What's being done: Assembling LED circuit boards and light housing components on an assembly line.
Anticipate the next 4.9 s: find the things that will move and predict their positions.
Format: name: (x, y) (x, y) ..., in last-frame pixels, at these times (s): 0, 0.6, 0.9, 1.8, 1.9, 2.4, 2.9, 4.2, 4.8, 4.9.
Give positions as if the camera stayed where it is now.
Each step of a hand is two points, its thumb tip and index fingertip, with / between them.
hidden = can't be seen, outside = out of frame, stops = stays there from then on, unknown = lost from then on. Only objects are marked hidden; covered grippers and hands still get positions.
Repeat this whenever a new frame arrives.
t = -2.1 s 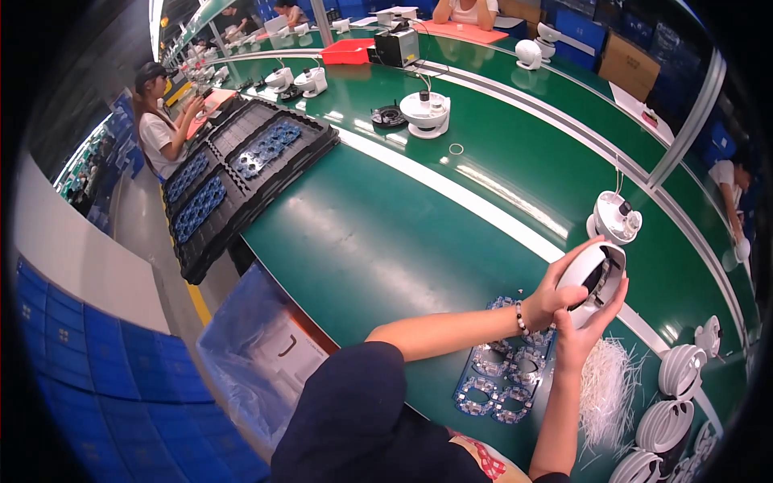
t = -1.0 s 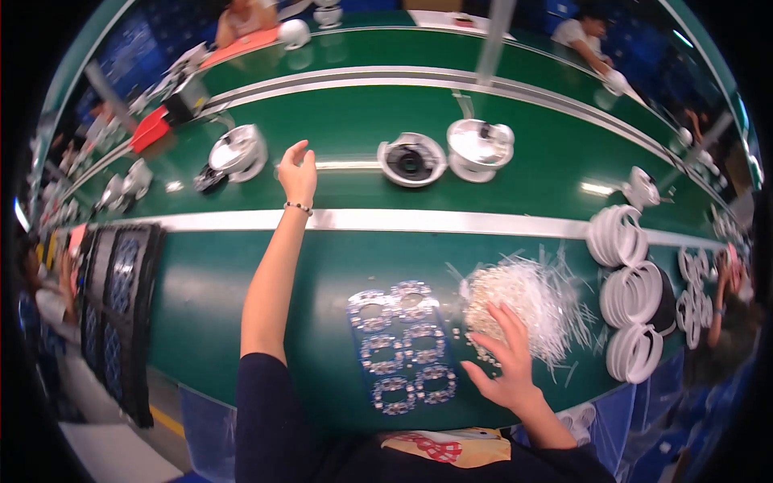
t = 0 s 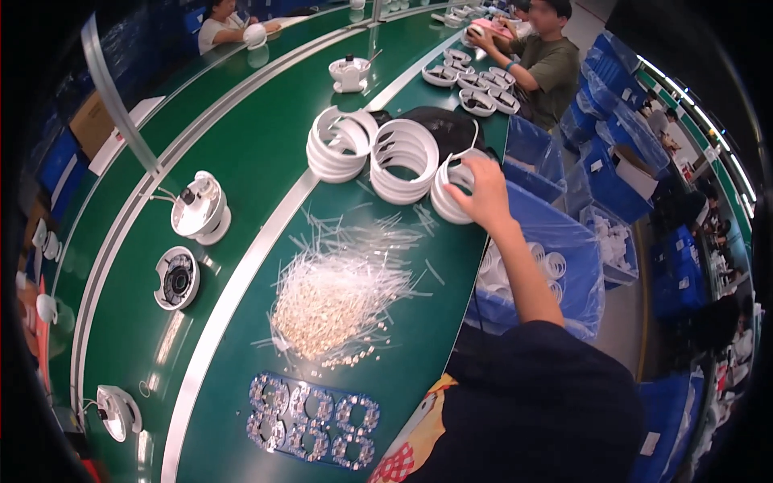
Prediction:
black round plate with circuit board: (151, 473) (164, 456) (167, 430) (223, 378) (232, 374) (288, 384) (273, 391) (218, 361) (151, 393) (151, 393)
white plastic housing ring: (469, 181) (467, 184) (474, 175) (372, 360) (358, 352) (284, 385) (278, 385) (219, 359) (155, 394) (155, 394)
left hand: outside (159, 472)/(153, 455) (154, 445)/(152, 426) (206, 397)/(201, 370) (219, 393)/(208, 365) (237, 384)/(267, 348) (228, 393)/(250, 353) (177, 371)/(193, 339) (141, 404)/(133, 416) (183, 422)/(174, 425)
right hand: (455, 189)/(469, 168) (450, 195)/(462, 199) (447, 201)/(462, 207) (388, 397)/(349, 323) (373, 394)/(343, 301) (322, 418)/(254, 318) (314, 424)/(254, 330) (308, 416)/(270, 363) (361, 416)/(349, 420) (366, 414)/(352, 419)

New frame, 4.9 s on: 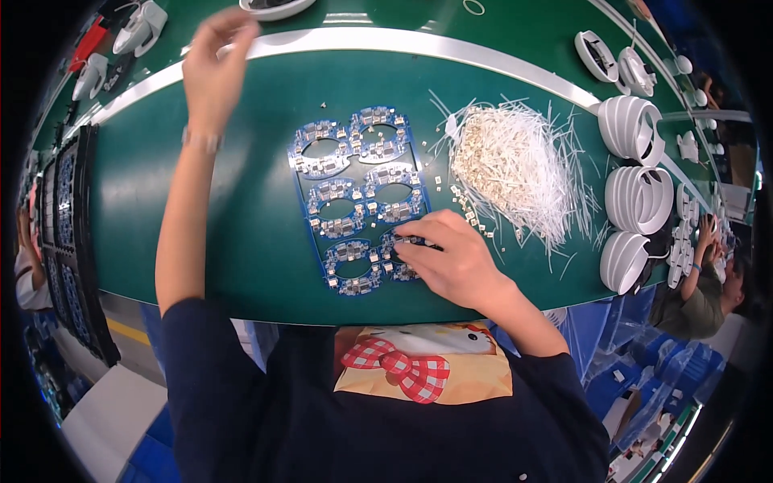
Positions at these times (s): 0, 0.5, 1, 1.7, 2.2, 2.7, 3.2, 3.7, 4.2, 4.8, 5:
left hand: (246, 45)/(231, 39) (342, 266)/(342, 259) (365, 278)/(363, 268) (364, 277)/(364, 273) (380, 266)/(382, 259) (380, 265)/(380, 260) (398, 252)/(402, 246) (401, 249)/(400, 244) (369, 248)/(377, 235) (330, 287)/(332, 279) (330, 285)/(329, 276)
right hand: (404, 261)/(396, 250) (376, 268)/(374, 259) (400, 252)/(393, 239) (405, 261)/(398, 253) (419, 275)/(414, 261) (411, 281)/(413, 273) (427, 257)/(427, 244) (429, 251)/(433, 246) (446, 244)/(445, 233) (363, 292)/(357, 285) (363, 289)/(358, 282)

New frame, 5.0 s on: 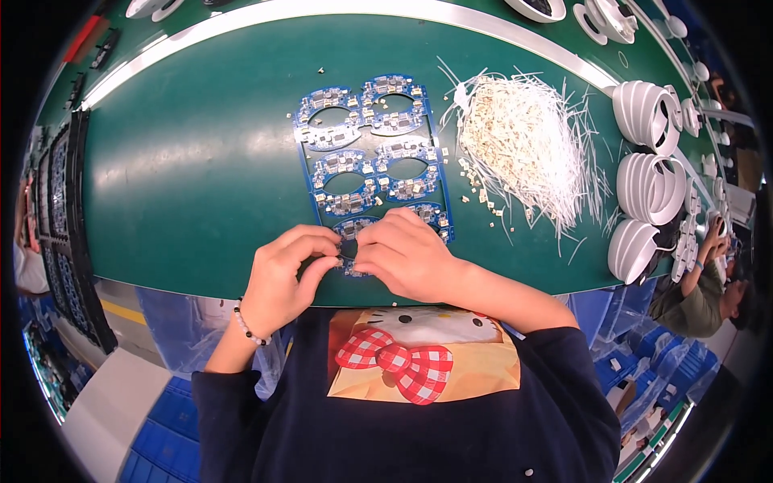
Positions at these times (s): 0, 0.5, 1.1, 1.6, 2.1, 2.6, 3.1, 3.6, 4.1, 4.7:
blue circuit board panel: (374, 173) (374, 173) (374, 173) (387, 181) (221, 76) (200, 97) (197, 99) (299, 88) (250, 106) (191, 140)
black round plate with circuit board: (154, 18) (154, 18) (154, 18) (154, 18) (154, 18) (154, 18) (154, 18) (154, 18) outside (340, 74)
left hand: (330, 261)/(329, 252) (334, 260)/(333, 249) (313, 238)/(310, 239) (339, 194)/(341, 170) (191, 29)/(171, 79) (172, 63)/(162, 93) (178, 65)/(166, 90) (268, 46)/(259, 71) (175, 81)/(201, 97) (113, 166)/(142, 158)
right hand: (365, 266)/(360, 258) (389, 262)/(384, 240) (384, 270)/(388, 233) (444, 219)/(470, 157) (469, 219)/(495, 168) (459, 217)/(479, 174) (453, 208)/(468, 164) (349, 144)/(360, 136) outside (364, 120)/(351, 94)

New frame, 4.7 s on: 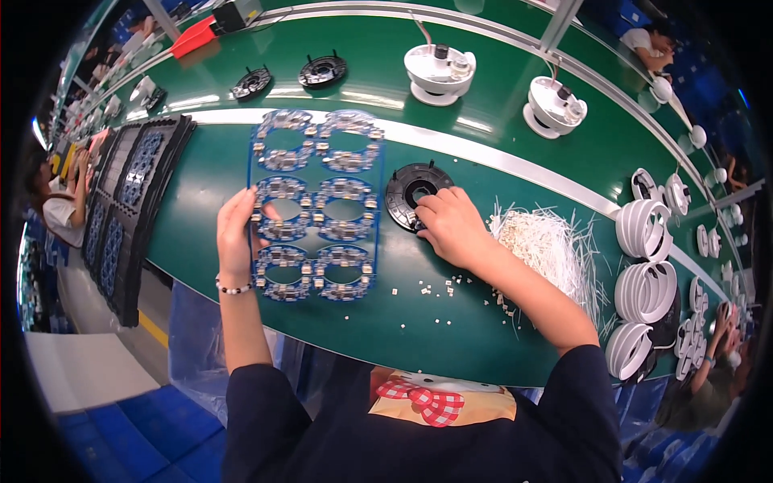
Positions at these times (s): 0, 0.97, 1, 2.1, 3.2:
blue circuit board panel: (315, 206) (364, 189) (362, 191) hidden hidden
left hand: (245, 190)/(269, 199) (281, 170)/(311, 169) (293, 175)/(317, 167) (99, 168)/(97, 153) (156, 122)/(150, 122)
right hand: (426, 233)/(422, 212) (425, 228)/(423, 239) (423, 228)/(420, 237) (256, 327)/(246, 281) (252, 324)/(240, 281)

